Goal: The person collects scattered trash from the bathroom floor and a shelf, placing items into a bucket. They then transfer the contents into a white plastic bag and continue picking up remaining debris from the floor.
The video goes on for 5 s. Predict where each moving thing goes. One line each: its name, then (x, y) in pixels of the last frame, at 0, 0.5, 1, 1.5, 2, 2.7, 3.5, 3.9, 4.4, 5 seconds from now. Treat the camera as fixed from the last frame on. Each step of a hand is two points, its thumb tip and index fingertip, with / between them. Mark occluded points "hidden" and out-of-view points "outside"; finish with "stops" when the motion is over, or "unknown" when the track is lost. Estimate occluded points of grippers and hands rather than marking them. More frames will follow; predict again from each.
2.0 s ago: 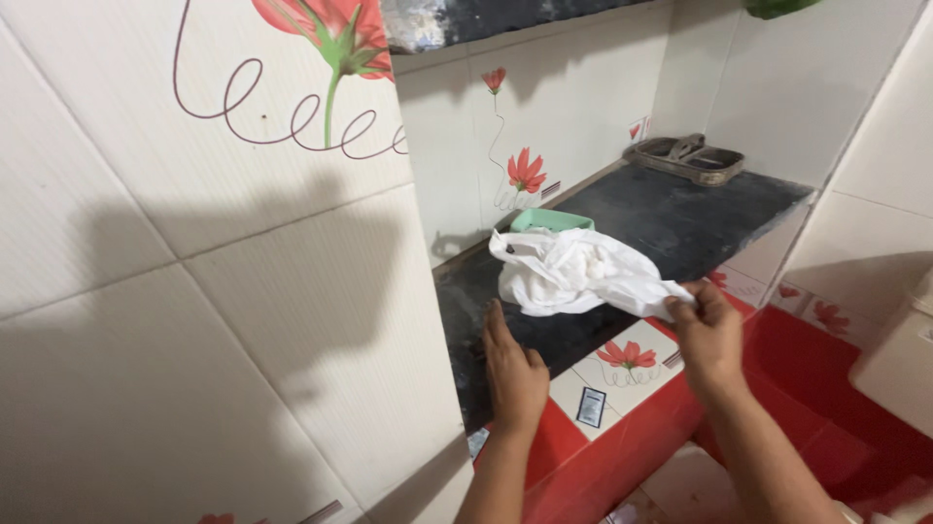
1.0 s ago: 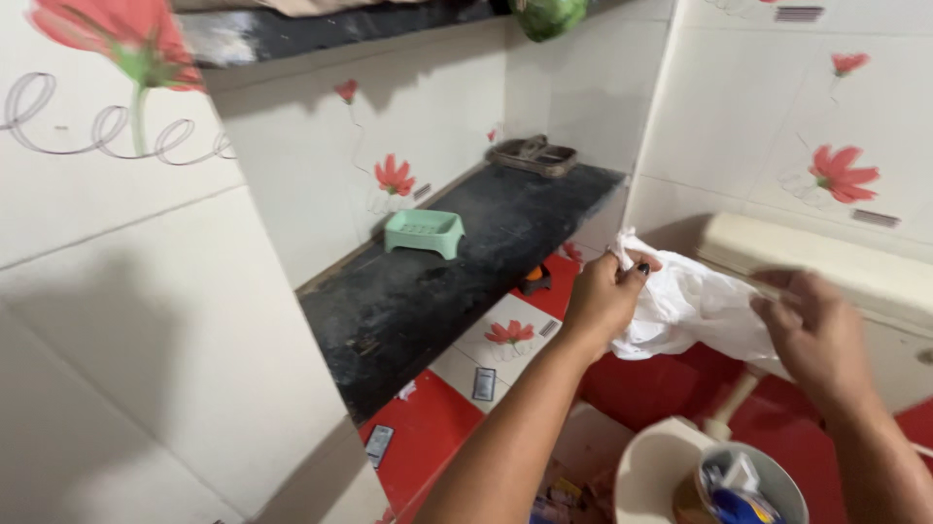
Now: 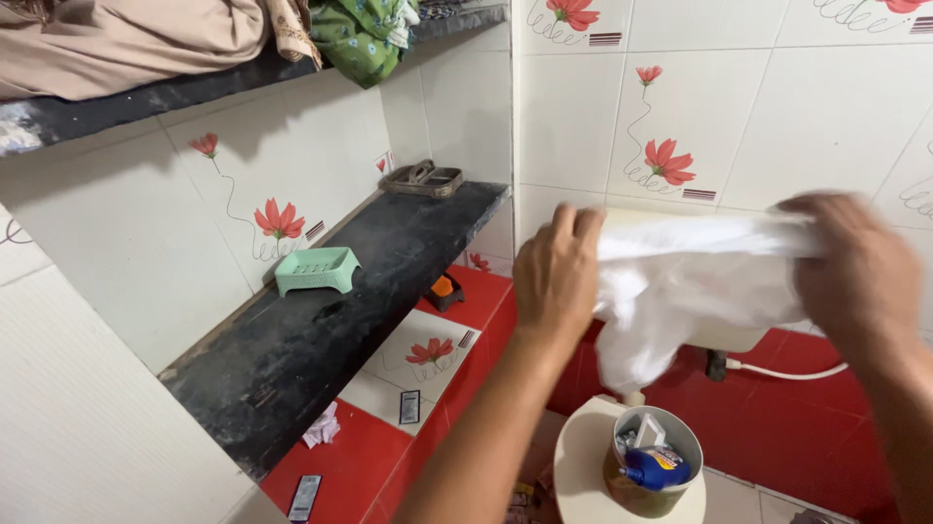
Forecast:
white plastic bag: (685, 284) (724, 444) (795, 429) outside outside outside (771, 487) (575, 420) (553, 433) (701, 477)
printed plastic bucket: (652, 463) (652, 463) (652, 463) (652, 463) (652, 463) (652, 463) (652, 463) (662, 434) (672, 443) outside
blue toilet cleaner bottle: (655, 466) (655, 466) (655, 466) (655, 466) (655, 466) (655, 466) (655, 466) (655, 466) (664, 432) (914, 437)
left hand: (585, 248)/(590, 228) (649, 361)/(673, 357) (816, 355)/(843, 361) (832, 353)/(852, 319) outside (857, 408)/(877, 370) (680, 451)/(661, 383) (544, 417)/(513, 359) (526, 426)/(503, 376) (667, 425)/(665, 371)
right hand: (796, 254)/(779, 225) (803, 340)/(775, 315) (836, 369)/(824, 359) outside outside outside (899, 501)/(879, 473) (681, 492)/(674, 466) (684, 482)/(685, 477) outside

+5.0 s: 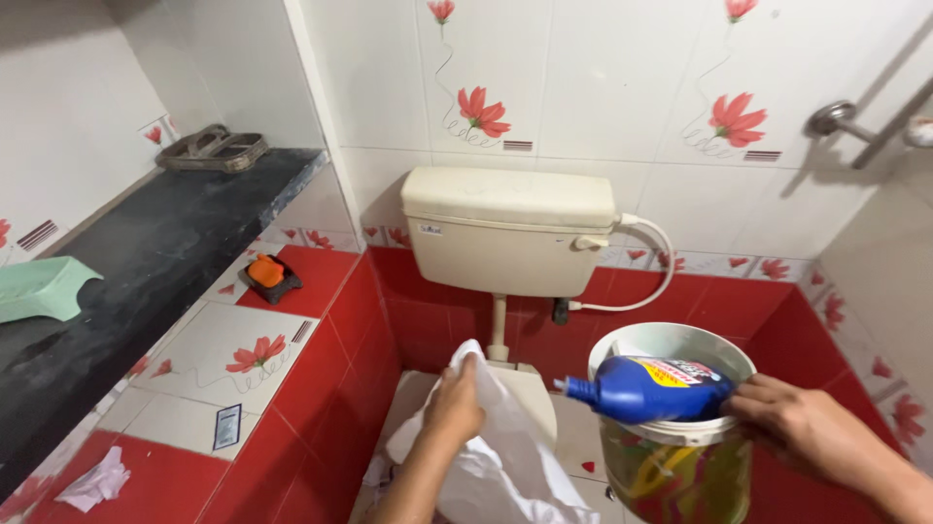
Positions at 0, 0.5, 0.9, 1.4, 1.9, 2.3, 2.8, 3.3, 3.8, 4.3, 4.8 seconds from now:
white plastic bag: (503, 458) (591, 497) (607, 447) (608, 422) (678, 483) (683, 493) (712, 484) (653, 475) (637, 461) (616, 457) (624, 453)
printed plastic bucket: (674, 422) outside outside outside outside outside outside outside outside outside outside
blue toilet cleaner bottle: (649, 389) (757, 449) (818, 463) outside outside outside hidden hidden hidden hidden hidden
left hand: (470, 413)/(467, 355) (574, 439)/(579, 366) (597, 363)/(628, 329) (627, 325)/(654, 252) (797, 442)/(843, 353) (817, 445)/(847, 378) (785, 433)/(839, 334) (725, 435)/(758, 337) (683, 426)/(712, 330) (657, 425)/(663, 323) (645, 411)/(634, 308)
right hand: (750, 438)/(722, 407) outside outside outside outside outside outside outside outside outside outside

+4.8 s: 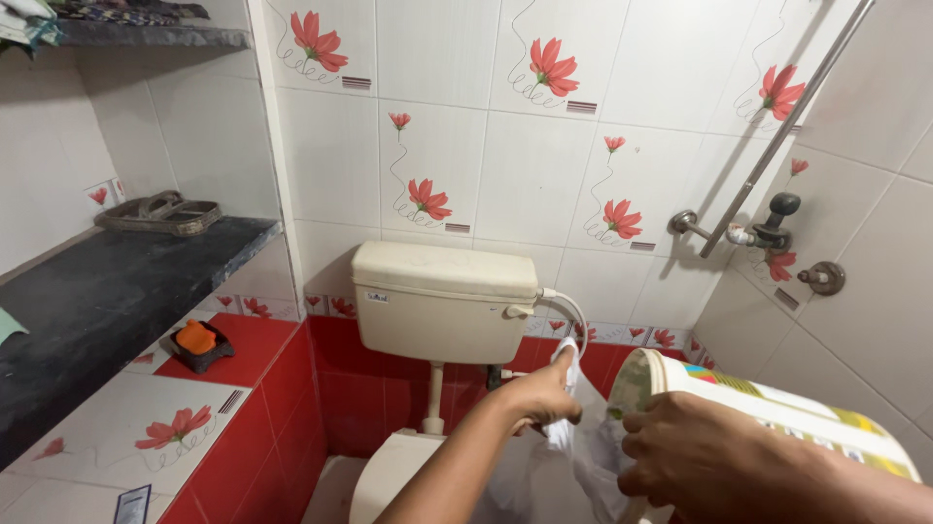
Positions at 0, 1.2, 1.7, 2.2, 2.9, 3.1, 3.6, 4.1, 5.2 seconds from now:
white plastic bag: (561, 458) (582, 470) (528, 463) (483, 456) (338, 452) (331, 470) (381, 481) (433, 402) (432, 480)
printed plastic bucket: (751, 425) (661, 394) (623, 401) (660, 414) (448, 497) (439, 482) outside stops
blue toilet cleaner bottle: hidden hidden hidden hidden hidden hidden hidden (374, 430) (413, 495)
green packet: (617, 415) (607, 403) (552, 388) (488, 466) (345, 475) (337, 497) (386, 507) (410, 419) (405, 487)
left hand: (575, 420)/(562, 345) (578, 400)/(547, 338) (520, 393)/(497, 337) (449, 395)/(430, 335) (314, 424)/(291, 368) (302, 443)/(278, 387) (334, 437)/(316, 382) (337, 392)/(339, 341) (389, 471)/(371, 419)
right hand: (672, 512)/(674, 494) (673, 434)/(643, 411) (632, 412)/(615, 389) (666, 408)/(654, 390) outside/(457, 522) (444, 521)/(442, 519) (427, 474)/(425, 443) (511, 356)/(504, 342) (474, 420)/(478, 412)

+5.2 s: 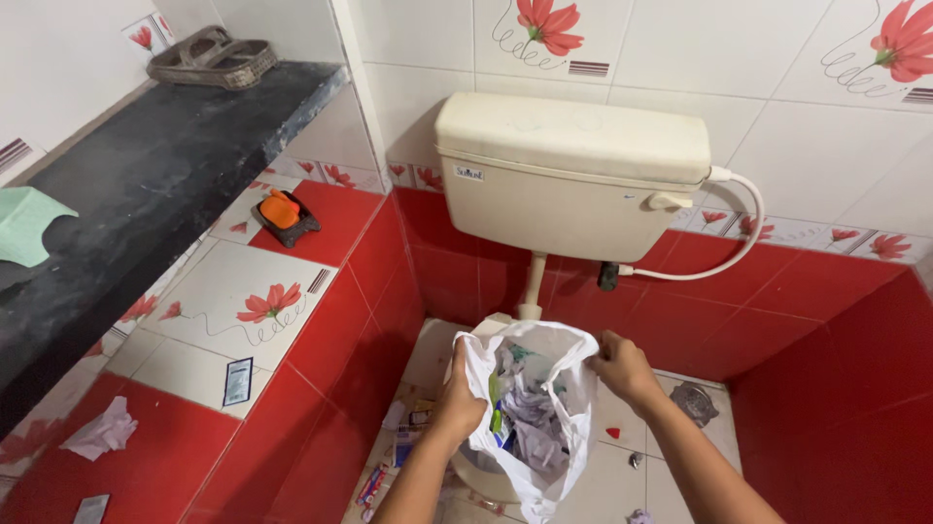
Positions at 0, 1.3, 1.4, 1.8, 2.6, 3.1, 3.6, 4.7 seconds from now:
white plastic bag: (528, 410) (537, 399) (532, 407) (534, 390) (532, 384) (534, 415) stops
green packet: (496, 400) (505, 396) (504, 400) (509, 373) (502, 379) (507, 393) stops
left hand: (476, 400)/(458, 335) (473, 370)/(461, 356) (467, 368)/(464, 359) (466, 380)/(470, 338) (483, 448)/(492, 397) outside/(430, 485) outside outside
right hand: (592, 356)/(598, 344) (602, 329)/(610, 319) (561, 356)/(567, 349) (599, 356)/(576, 323) (549, 442)/(532, 402) (582, 523)/(566, 461) outside outside

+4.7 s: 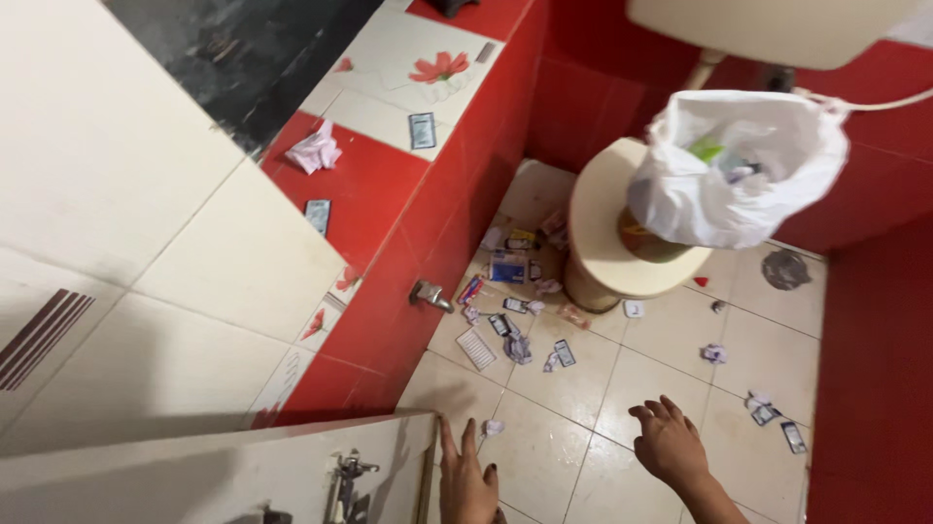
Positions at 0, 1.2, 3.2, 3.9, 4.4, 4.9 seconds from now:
white printed card: (475, 348) (475, 348) (475, 348) (475, 348) (474, 336) (474, 324)
left hand: (494, 469)/(471, 414) (498, 349)/(492, 324) (541, 277)/(536, 246) (482, 340)/(477, 313) (486, 338)/(478, 314) (472, 333)/(457, 322)
right hand: (647, 438)/(637, 410) (514, 362)/(512, 338) (575, 233)/(572, 220) (470, 351)/(477, 332) (493, 330)/(502, 320) (509, 318)/(508, 309)

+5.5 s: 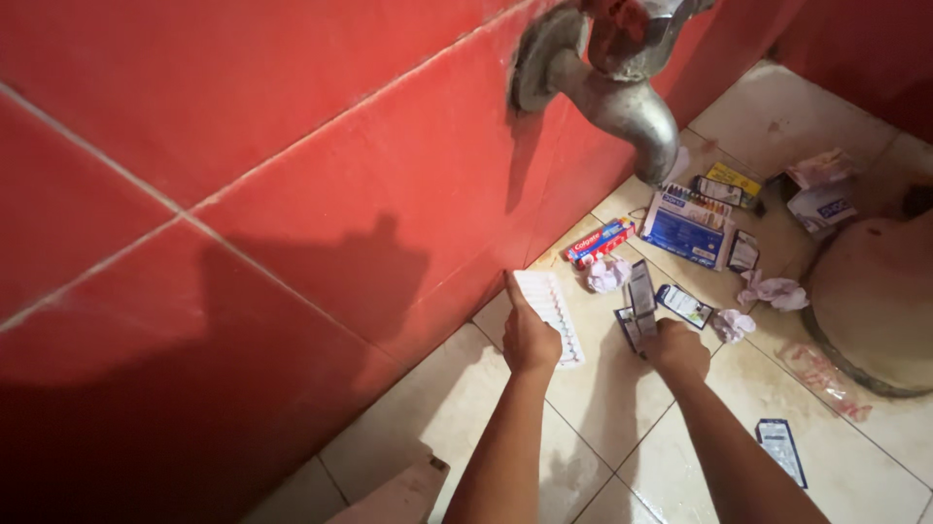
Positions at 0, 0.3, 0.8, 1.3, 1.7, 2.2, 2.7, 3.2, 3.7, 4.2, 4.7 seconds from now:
white printed card: (548, 313) (582, 303) (552, 311) (562, 314) (586, 313) (579, 296) (549, 300) (559, 305) (546, 308) (578, 304) (587, 307)
strip of dark-edged sachets: (641, 297) (610, 320) (546, 273) (558, 284) (599, 287) (573, 264) (547, 267) (563, 274) (554, 274) (599, 274) (609, 273)
crumpled paper ball: (733, 325) (733, 325) (733, 325) (733, 325) (733, 325) (733, 325) (733, 325) (733, 325) (733, 325) (729, 330) (777, 394)
left hand: (542, 327)/(512, 280) (605, 307)/(590, 309) (561, 302)/(546, 301) (558, 313)/(547, 302) (588, 316)/(584, 309) (585, 300)/(568, 291) (558, 305)/(539, 292) (567, 310)/(551, 298) (553, 312)/(539, 300) (587, 314)/(575, 302) (596, 316)/(583, 301)
right hand: (648, 336)/(660, 334) (608, 330)/(611, 324) outside/(569, 504) (586, 467)/(570, 455) (644, 365)/(661, 344) (633, 305)/(637, 275) (628, 305)/(627, 295) (647, 308)/(647, 302) (627, 328)/(624, 320) (728, 335)/(743, 319) (785, 388)/(790, 358)

